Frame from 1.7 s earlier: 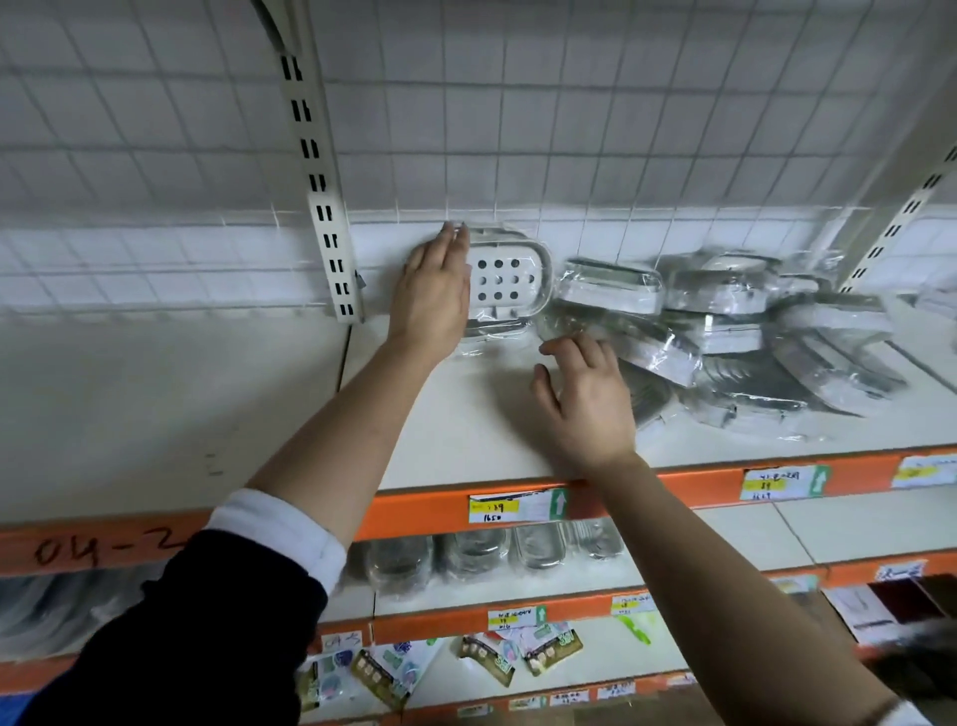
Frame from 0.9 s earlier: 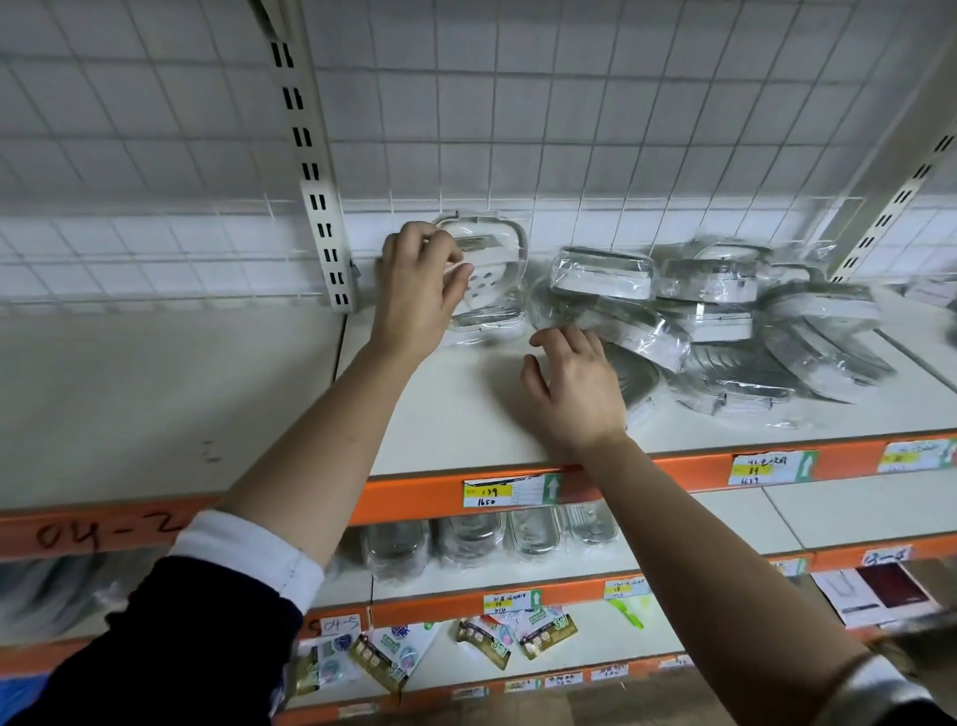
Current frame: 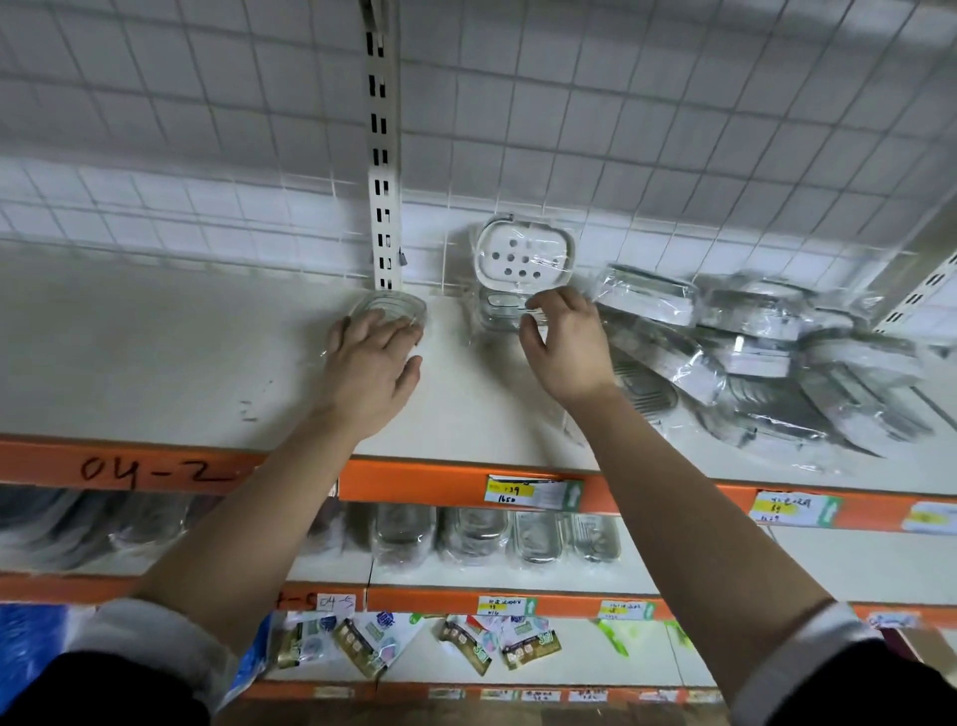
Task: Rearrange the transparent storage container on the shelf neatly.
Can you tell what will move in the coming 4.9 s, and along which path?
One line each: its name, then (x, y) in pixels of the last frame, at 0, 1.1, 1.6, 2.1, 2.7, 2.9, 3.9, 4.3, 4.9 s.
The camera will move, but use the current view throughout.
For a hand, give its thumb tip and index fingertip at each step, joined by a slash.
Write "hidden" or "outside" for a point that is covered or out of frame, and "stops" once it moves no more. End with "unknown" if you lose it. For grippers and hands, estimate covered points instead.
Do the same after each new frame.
wrapped clear soap box with white base: (383, 323) (378, 321) (363, 336) (364, 341) (434, 448) (516, 523) (615, 601) (593, 538) (556, 462)
wrapped clear soap box with white base: (523, 256) (487, 274) (476, 343) (455, 373) (550, 502) (690, 616) (680, 609) (638, 549) (619, 532)
left hand: (417, 358)/(411, 334) (400, 349)/(399, 328) (390, 359)/(383, 344) (394, 369)/(376, 348) (450, 432)/(429, 390) (520, 507)/(493, 449) (599, 606)/(575, 572) (588, 544)/(564, 516) (562, 459)/(540, 444)
right hand: (531, 321)/(534, 309) (522, 258)/(544, 255) (487, 363)/(507, 320) (462, 400)/(466, 361) (527, 484)/(532, 437) (614, 581)/(615, 516) (646, 612)/(661, 594) (619, 556)/(631, 541) (602, 550)/(615, 533)

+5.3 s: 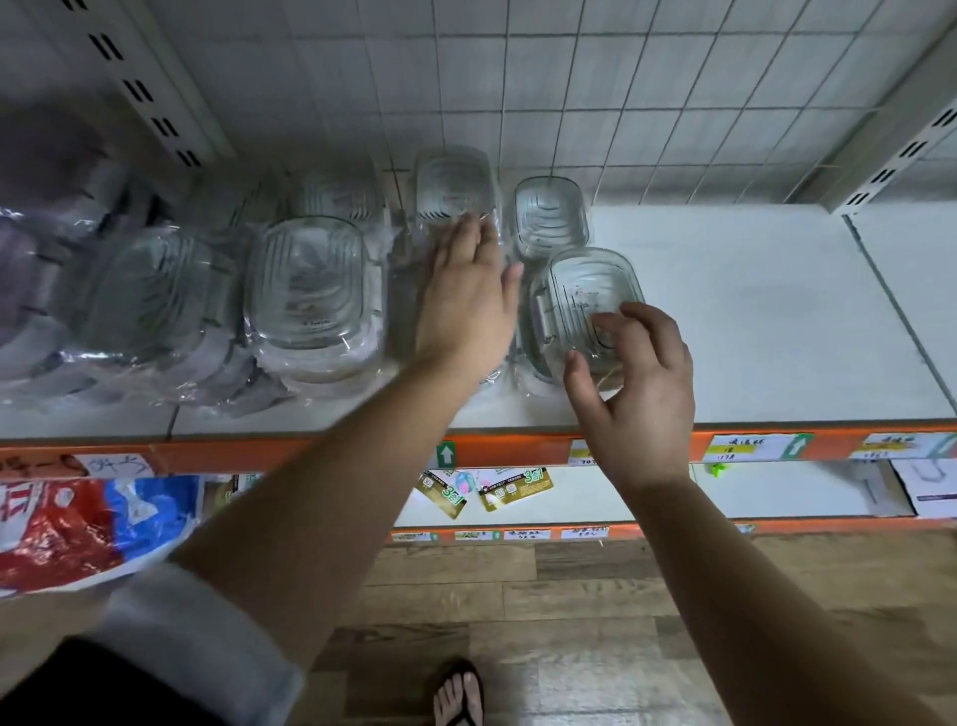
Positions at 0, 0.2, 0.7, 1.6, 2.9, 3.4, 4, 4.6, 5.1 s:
wrapped clear soap box with white base: (591, 310) (591, 288) (548, 201) (571, 199) stops
left hand: (512, 262)/(483, 221) (498, 365)/(474, 322) (490, 374)/(472, 329) (493, 637)/(453, 500) outside outside outside outside unknown
right hand: (577, 355)/(595, 325) (580, 321)/(600, 300) (541, 214)/(563, 196) (733, 493)/(721, 424) unknown

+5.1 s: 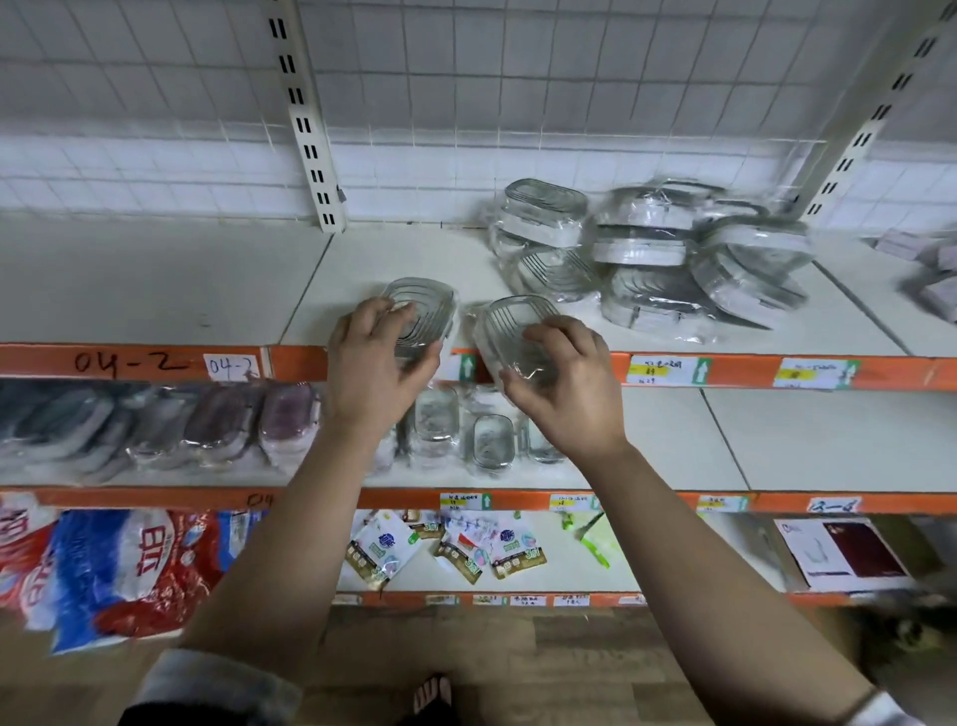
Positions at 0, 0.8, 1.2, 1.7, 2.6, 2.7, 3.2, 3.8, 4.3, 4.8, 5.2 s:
wrapped clear soap box with white base: (416, 317) (520, 478) (518, 434) (503, 425) stops
wrapped clear soap box with white base: (517, 338) (608, 484) (586, 472) (579, 456) (554, 429) stops
left hand: (434, 341)/(408, 317) (530, 508)/(502, 476) (532, 453)/(505, 431) (518, 441)/(494, 419) (522, 484)/(517, 465) (524, 486)/(518, 468) (550, 508)/(537, 490) (501, 350)/(490, 335) (475, 259)/(471, 254) (480, 260)/(480, 258) (479, 258)/(480, 259)
right hand: (506, 370)/(527, 341) (593, 511)/(610, 488) (571, 491)/(588, 473) (566, 471)/(584, 459) (553, 450)/(562, 436) (560, 459)/(566, 449) (623, 490)/(622, 476) (620, 345)/(618, 333) (562, 236)/(563, 213) (539, 223)/(536, 202) (528, 221)/(543, 199)

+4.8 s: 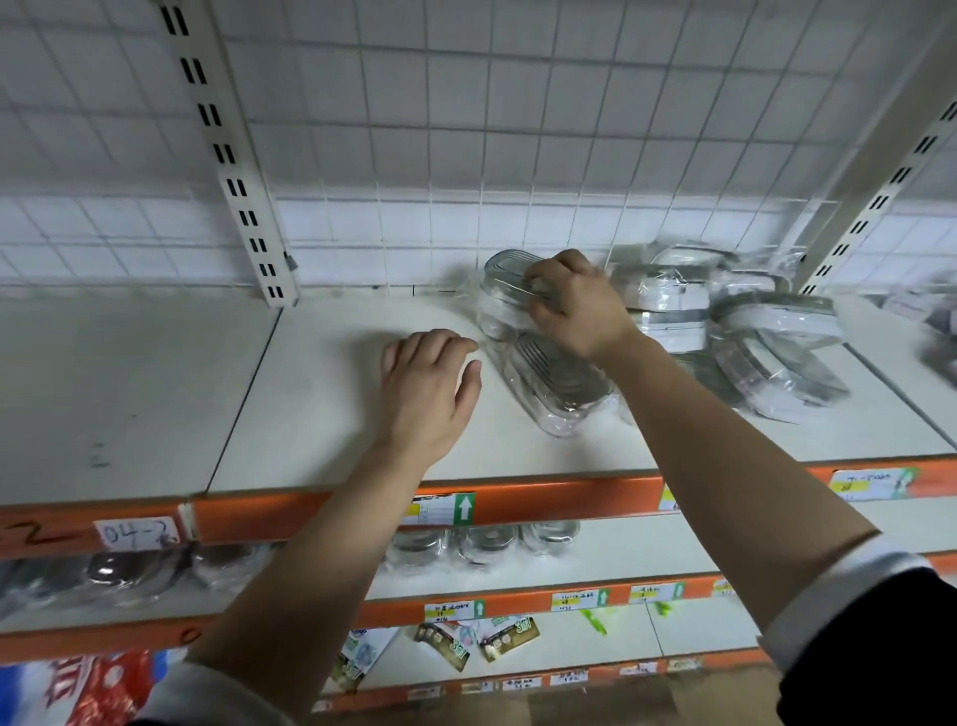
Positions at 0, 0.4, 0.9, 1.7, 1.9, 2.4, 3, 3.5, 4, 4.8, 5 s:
wrapped clear soap box with white base: (522, 283) (529, 281) (658, 350) (756, 518) (768, 594) (670, 652) (599, 570) (585, 537) (552, 500) (575, 527) (575, 527)
wrapped clear soap box with white base: (553, 382) (553, 382) (555, 369) (560, 467) (579, 551) (560, 636) (506, 526) (509, 524) (511, 534) stops
left hand: (470, 360)/(468, 352) (470, 360)/(469, 355) (578, 419)/(579, 379) (593, 510)/(554, 486) (620, 608)/(568, 572) (576, 668)/(546, 645) (521, 541)/(499, 531) (514, 561)/(500, 531) (519, 594)/(508, 566) (605, 670)/(585, 627) (647, 671)/(618, 617)
right hand: (537, 305)/(531, 277) (527, 308)/(542, 279) (658, 375)/(673, 353) (771, 559)/(775, 526) (778, 645)/(787, 610) (673, 680)/(680, 657) (599, 590)/(609, 577) (584, 550)/(594, 540) (543, 520)/(553, 495) (648, 626)/(648, 591) (713, 642)/(700, 598)

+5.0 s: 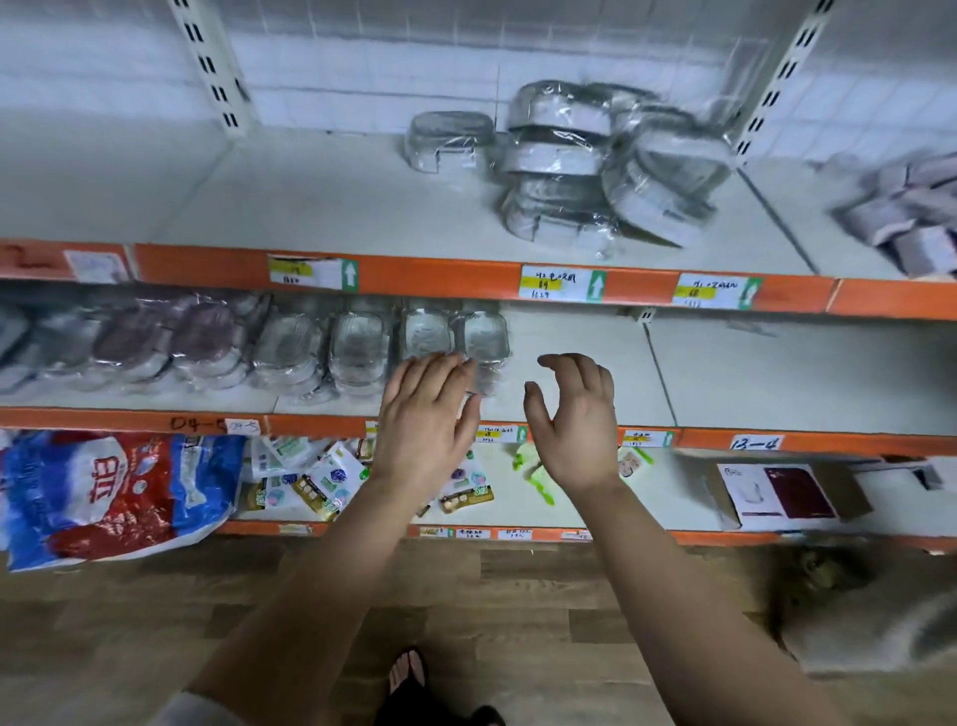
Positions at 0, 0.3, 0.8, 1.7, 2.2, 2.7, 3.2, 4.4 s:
wrapped clear soap box with white base: (450, 141) (450, 141) (450, 141) (445, 165) (447, 171) (451, 178) (433, 173) (320, 398)
wrapped clear soap box with white base: (561, 109) (561, 109) (561, 109) (545, 116) (556, 118) (558, 121) (540, 112) (358, 384)
left hand: (471, 393)/(464, 365) (476, 313)/(469, 285) (455, 168)/(448, 153) (432, 171)/(422, 153) (428, 158)/(420, 152) (430, 169)/(423, 148) (422, 161)/(409, 142) (275, 415)/(257, 394)
right hand: (534, 385)/(540, 363) (570, 318)/(572, 301) (561, 173)/(568, 152) (520, 84)/(543, 65) (495, 111)/(536, 93) (515, 115)/(555, 100) (512, 133)/(540, 119) (347, 407)/(375, 396)

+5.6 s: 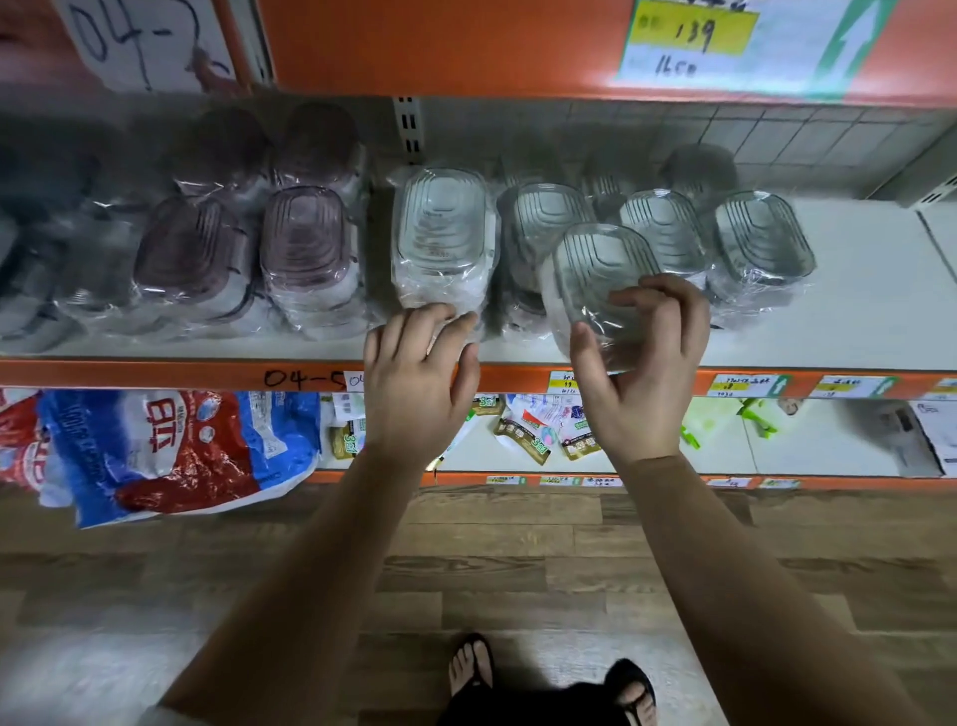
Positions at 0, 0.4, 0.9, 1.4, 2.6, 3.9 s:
wrapped clear soap box with white base: (601, 290) (593, 239) (569, 213) (597, 215) hidden hidden
left hand: (464, 338)/(464, 315) (470, 380)/(469, 362) (485, 385)/(473, 401) (591, 374)/(572, 385) outside outside
right hand: (587, 325)/(614, 309) (570, 280)/(598, 269) (546, 260)/(567, 218) (684, 338)/(695, 302) outside outside

